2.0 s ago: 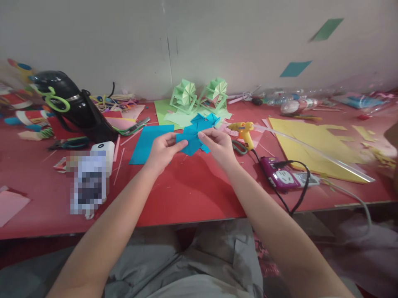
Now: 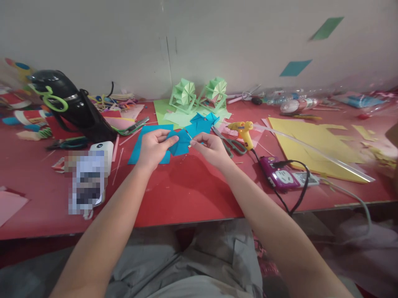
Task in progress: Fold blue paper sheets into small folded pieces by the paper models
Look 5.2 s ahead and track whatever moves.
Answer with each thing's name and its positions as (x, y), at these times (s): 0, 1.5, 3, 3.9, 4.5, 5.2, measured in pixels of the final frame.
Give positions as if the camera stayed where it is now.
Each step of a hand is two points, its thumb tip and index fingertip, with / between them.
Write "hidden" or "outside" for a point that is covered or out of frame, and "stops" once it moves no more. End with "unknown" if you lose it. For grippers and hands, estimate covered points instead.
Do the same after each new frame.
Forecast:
small creased blue paper: (180, 142) (187, 138) (184, 143) (184, 147) (186, 149) (188, 150)
left hand: (181, 136)/(174, 132) (172, 129)/(174, 136) (182, 136)/(171, 150) (185, 139)/(181, 144) (183, 140)/(180, 149) (187, 148)/(186, 137)
right hand: (190, 141)/(192, 145) (197, 135)/(200, 140) (190, 140)/(194, 149) (188, 143)/(195, 150) (190, 142)/(193, 145) (190, 144)/(185, 139)

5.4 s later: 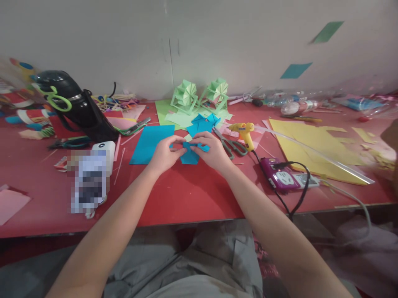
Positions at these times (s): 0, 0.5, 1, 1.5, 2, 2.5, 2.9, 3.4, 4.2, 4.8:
left hand: (188, 148)/(187, 142) (188, 152)/(186, 150) (187, 154)/(183, 157) (187, 153)/(187, 153) (187, 149)/(188, 148) (185, 147)/(188, 144) (184, 144)/(187, 144) (185, 147)/(189, 146) (188, 145)/(186, 143) (183, 143)/(183, 146)
right hand: (191, 147)/(187, 144) (192, 152)/(192, 149) (194, 154)/(193, 155) (193, 152)/(191, 152) (195, 148)/(189, 147) (196, 148)/(188, 146) (195, 145)/(187, 144) (193, 145)/(190, 143) stops

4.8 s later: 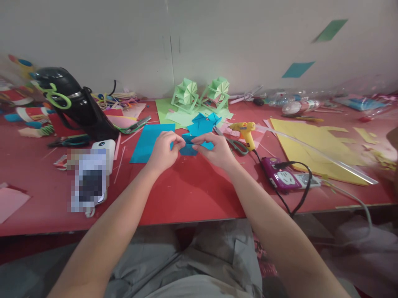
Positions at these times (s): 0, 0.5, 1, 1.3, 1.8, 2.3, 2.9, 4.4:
small creased blue paper: (189, 147) (189, 147) (190, 146) (190, 147) (190, 144) (190, 145) (190, 157) (189, 155)
left hand: (184, 142)/(184, 145) (187, 144)/(186, 147) (187, 143)/(187, 147) (187, 143)/(187, 148) (190, 145)/(184, 139) (187, 145)/(189, 144) (184, 159)/(189, 159) (184, 156)/(183, 156)
right hand: (193, 146)/(191, 142) (191, 148)/(190, 145) (191, 146)/(190, 147) (192, 146)/(191, 149) (193, 145)/(192, 146) (194, 146)/(192, 144) (195, 162)/(191, 160) (196, 158)/(194, 159)

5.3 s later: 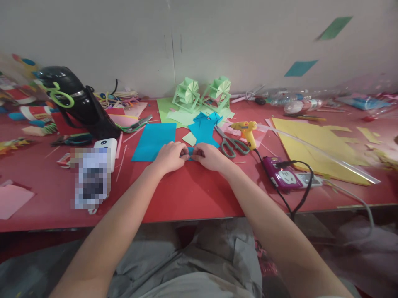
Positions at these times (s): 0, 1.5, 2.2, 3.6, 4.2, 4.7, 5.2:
left hand: (188, 156)/(186, 156) (189, 159)/(190, 160) (190, 158)/(190, 159) (190, 149)/(191, 150) (190, 149)/(189, 150) (188, 148)/(189, 150) (190, 145)/(190, 143)
right hand: (192, 157)/(194, 158) (194, 158)/(194, 158) (194, 160)/(194, 160) (191, 148)/(192, 150) (192, 148)/(196, 153) (190, 149)/(194, 154) (192, 143)/(195, 143)

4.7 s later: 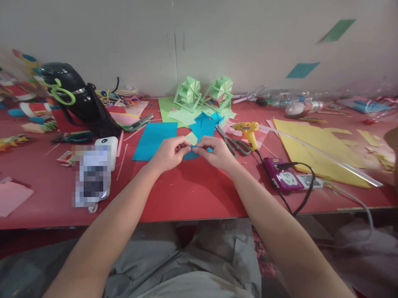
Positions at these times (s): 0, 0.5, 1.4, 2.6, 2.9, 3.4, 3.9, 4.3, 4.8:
small creased blue paper: (192, 152) (193, 148) (198, 146) (197, 147) (197, 147) (196, 152) (196, 154) (196, 156) (196, 157)
left hand: (190, 148)/(190, 150) (192, 144)/(191, 143) (199, 149)/(197, 146) (192, 149)/(196, 135) (193, 149)/(197, 138) (196, 145)/(193, 150) (194, 147)/(191, 152) (195, 149)/(191, 155) (192, 150)/(190, 155)
right hand: (191, 149)/(195, 153) (194, 142)/(197, 143) (193, 142)/(206, 153) (199, 143)/(200, 149) (200, 143)/(196, 145) (197, 147)/(195, 148) (195, 145)/(193, 150) (194, 148)/(193, 153) (195, 149)/(193, 153)

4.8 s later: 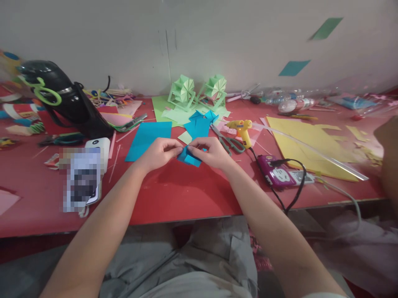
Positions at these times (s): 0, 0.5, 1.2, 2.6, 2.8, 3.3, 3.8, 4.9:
small creased blue paper: (190, 156) (190, 157) (191, 158) (187, 141) (185, 144) stops
left hand: (185, 149)/(184, 155) (186, 152)/(183, 156) (186, 155)/(185, 159) (182, 140)/(178, 138) (182, 140)/(179, 139) (184, 143)/(185, 143) (184, 143)/(184, 142) (183, 143)/(178, 137)
right hand: (188, 148)/(187, 153) (187, 149)/(185, 154) (185, 148)/(188, 155) (195, 133)/(192, 134) (188, 141)/(190, 143) (187, 144)/(188, 146) (188, 142)/(188, 144) (191, 141)/(190, 143)

